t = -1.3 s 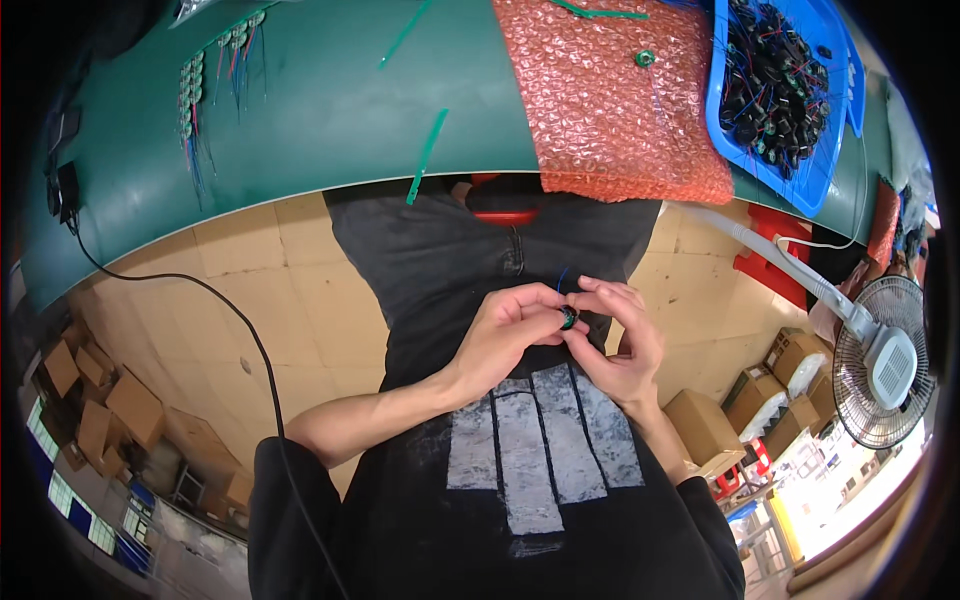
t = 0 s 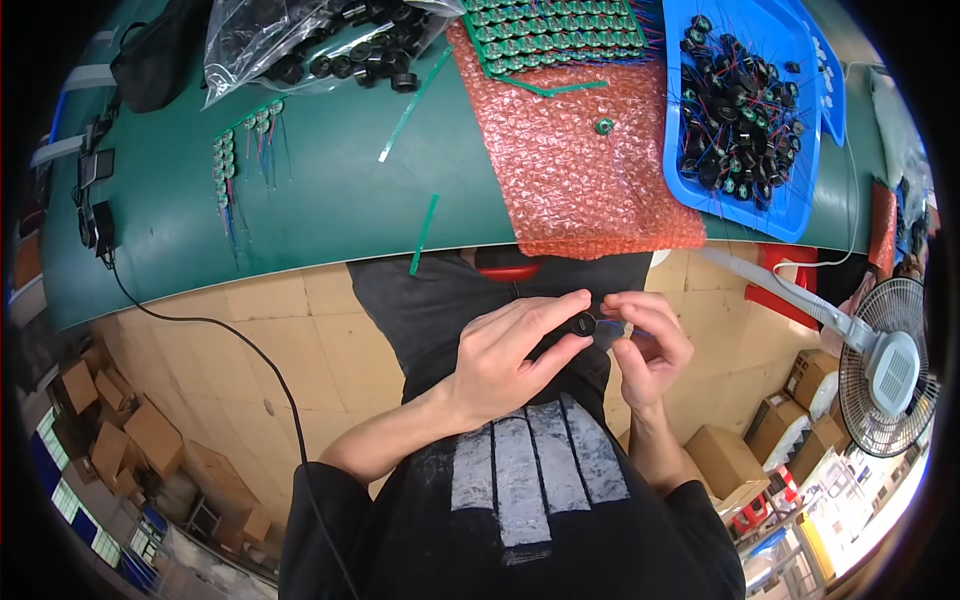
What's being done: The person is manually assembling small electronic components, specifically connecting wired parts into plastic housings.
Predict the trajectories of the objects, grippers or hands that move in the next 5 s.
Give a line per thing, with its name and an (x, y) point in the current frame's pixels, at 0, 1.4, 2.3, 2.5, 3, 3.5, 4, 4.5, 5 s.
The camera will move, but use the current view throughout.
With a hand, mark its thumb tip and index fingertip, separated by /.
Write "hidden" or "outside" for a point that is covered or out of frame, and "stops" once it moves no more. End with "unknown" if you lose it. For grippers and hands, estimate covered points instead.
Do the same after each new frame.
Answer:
small round wired circuit board: (603, 127) (603, 127) (542, 326) (552, 319) (575, 304) (577, 312) (577, 328) (578, 339) (574, 338)
black round plastic housing: hidden hidden (374, 186) (531, 303) (549, 290) (564, 309) (567, 327) (571, 337) (570, 341)
left hand: (581, 338)/(582, 295) (377, 63)/(376, 45) (401, 203)/(387, 166) (528, 318)/(530, 282) (545, 311)/(540, 262) (560, 325)/(560, 289) (555, 333)/(556, 304) (554, 339)/(561, 317) (555, 335)/(564, 319)
right hand: (597, 342)/(617, 306) (582, 303)/(583, 288) (558, 330)/(555, 313) (545, 328)/(541, 318) (582, 303)/(583, 289) (579, 317)/(580, 298) (578, 340)/(577, 314) (576, 357)/(575, 330) (575, 355)/(573, 324)

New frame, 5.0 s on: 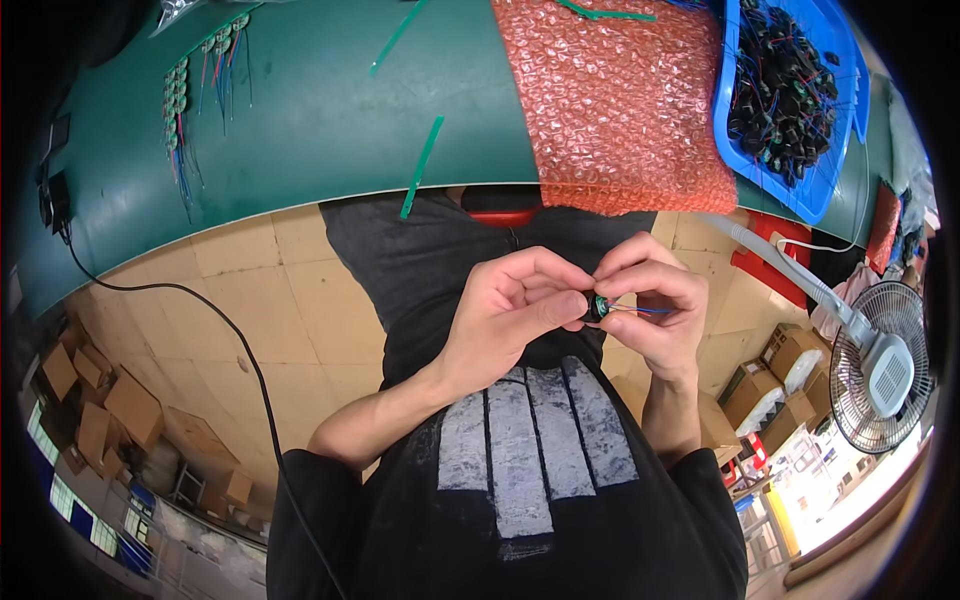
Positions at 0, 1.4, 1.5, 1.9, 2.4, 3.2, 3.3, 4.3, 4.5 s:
small round wired circuit board: (600, 306) (566, 300) (562, 308) (556, 308) hidden hidden hidden hidden hidden
black round plastic housing: (593, 307) (565, 303) (560, 311) (556, 313) (542, 325) (555, 315) (557, 315) (596, 271) (600, 262)
left hand: (577, 301)/(586, 281) (560, 307)/(564, 266) (555, 312)/(563, 269) (550, 319)/(562, 310) (537, 328)/(551, 323) (546, 312)/(563, 301) (547, 312)/(563, 301) (595, 281)/(599, 245) (601, 279)/(605, 238)
right hand: (596, 323)/(598, 289) (573, 320)/(574, 285) (573, 325)/(570, 295) (575, 329)/(570, 284) (543, 337)/(536, 309) (552, 326)/(545, 298) (552, 325)/(545, 297) (600, 269)/(624, 220) (619, 280)/(648, 211)

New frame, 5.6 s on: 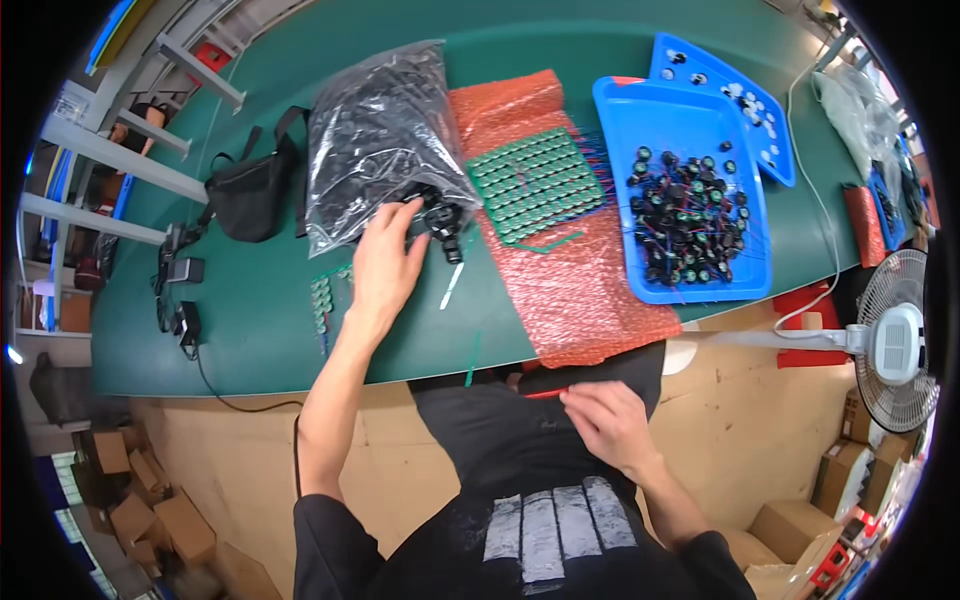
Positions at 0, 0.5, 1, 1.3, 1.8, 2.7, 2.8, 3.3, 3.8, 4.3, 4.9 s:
partial strip of wired circuit boards: (321, 294) (321, 294) (326, 281) (323, 299) (328, 319) (433, 399) (391, 354) (355, 293) stops
black round plastic housing: hidden hidden hidden hidden hidden (512, 273) (512, 273) (512, 273) (486, 299) (527, 352) (570, 408)
small round wired circuit board: hidden hidden hidden hidden hidden hidden (579, 299) (569, 289) (561, 290) stops
left hand: (422, 241)/(416, 205) (416, 254)/(415, 224) (334, 294)/(325, 267) (329, 288)/(323, 272) (319, 300)/(309, 299) (457, 374)/(466, 374) (402, 328)/(408, 326) (476, 296)/(469, 268) (501, 312)/(497, 284) (563, 407)/(564, 412) (561, 405)/(576, 395)
right hand: (577, 407)/(572, 393) (498, 307)/(476, 271) (498, 284)/(482, 268) (525, 279)/(503, 252) (507, 306)/(494, 257) (536, 338)/(525, 314) (565, 307)/(562, 291) (568, 297)/(562, 260) (578, 403)/(583, 384) (571, 416)/(553, 393) (584, 405)/(578, 391)

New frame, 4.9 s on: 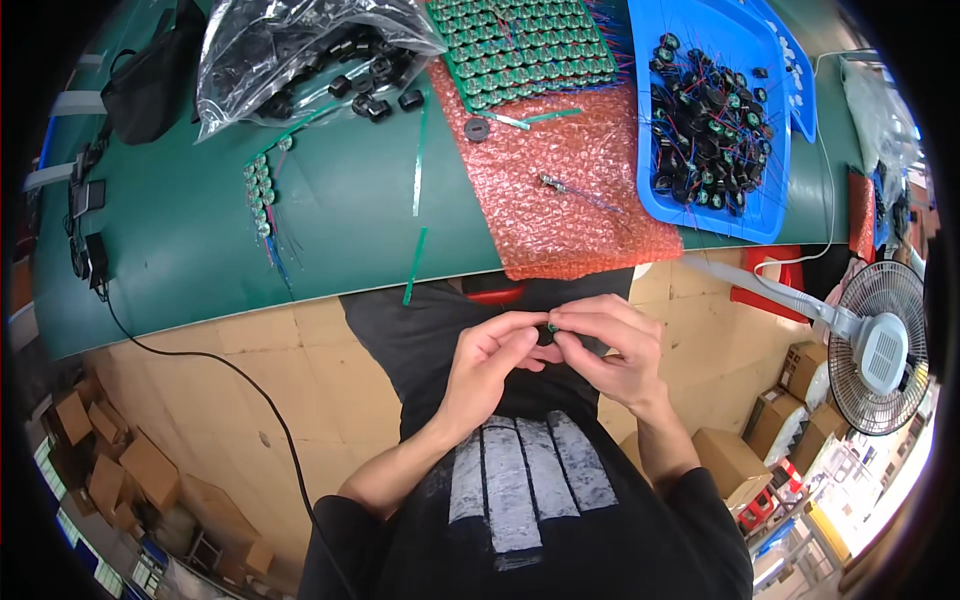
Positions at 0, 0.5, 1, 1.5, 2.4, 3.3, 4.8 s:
black round plastic housing: (545, 334) (558, 332) (551, 338) (548, 341) (514, 358) (557, 344) (549, 347)
small round wired circuit board: (552, 327) (567, 332) (561, 340) (554, 345) (514, 362) (561, 345) (552, 347)
left hand: (534, 330)/(553, 316) (550, 336)/(558, 316) (537, 337)/(555, 319) (538, 339)/(553, 322) (502, 363)/(511, 354) (553, 353)/(562, 336) (537, 346)/(551, 338)
right hand: (563, 333)/(560, 317) (574, 332)/(571, 319) (565, 349)/(566, 331) (559, 351)/(558, 332) (532, 378)/(531, 368) (563, 361)/(565, 345) (550, 358)/(540, 325)

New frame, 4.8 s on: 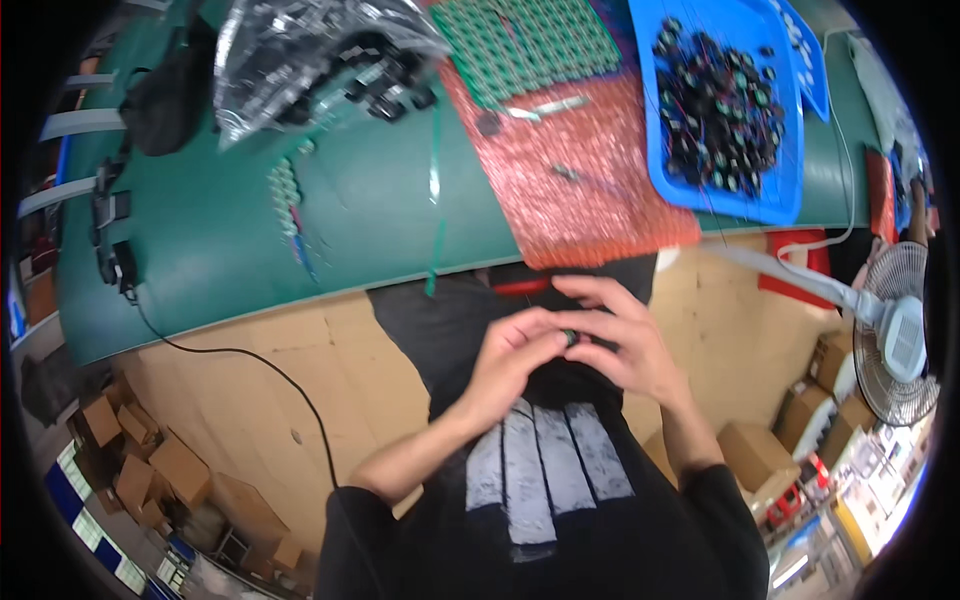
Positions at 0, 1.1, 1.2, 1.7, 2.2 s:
black round plastic housing: (569, 337) (675, 264) hidden hidden hidden
left hand: (558, 336)/(571, 328) (595, 330)/(610, 284) (575, 334)/(592, 295) (289, 209)/(263, 199) (357, 158)/(345, 132)
right hand: (570, 348)/(559, 315) (665, 269)/(685, 238) (726, 188)/(748, 152) (586, 207)/(584, 173) (573, 197)/(573, 183)

